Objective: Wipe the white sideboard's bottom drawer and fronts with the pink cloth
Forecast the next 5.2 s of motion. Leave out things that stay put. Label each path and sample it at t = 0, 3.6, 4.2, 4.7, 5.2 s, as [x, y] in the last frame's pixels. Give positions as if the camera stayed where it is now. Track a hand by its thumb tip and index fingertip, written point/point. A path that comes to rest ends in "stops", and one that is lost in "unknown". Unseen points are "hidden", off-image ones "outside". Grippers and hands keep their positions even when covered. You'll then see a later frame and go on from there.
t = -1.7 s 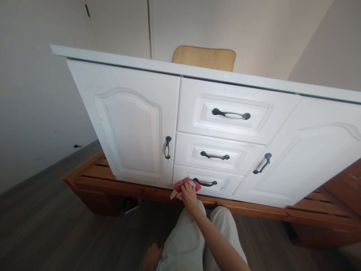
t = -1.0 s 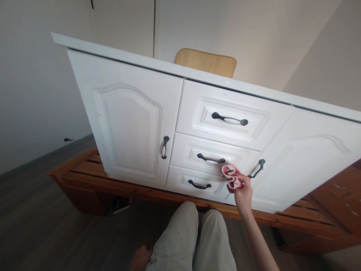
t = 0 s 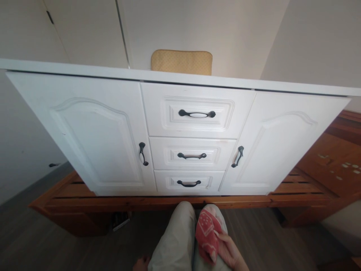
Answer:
pink cloth: [208, 234] [180, 179] [195, 200] [210, 221] [167, 181]
right hand: [216, 236]/[213, 228] [184, 182]/[183, 184] unknown

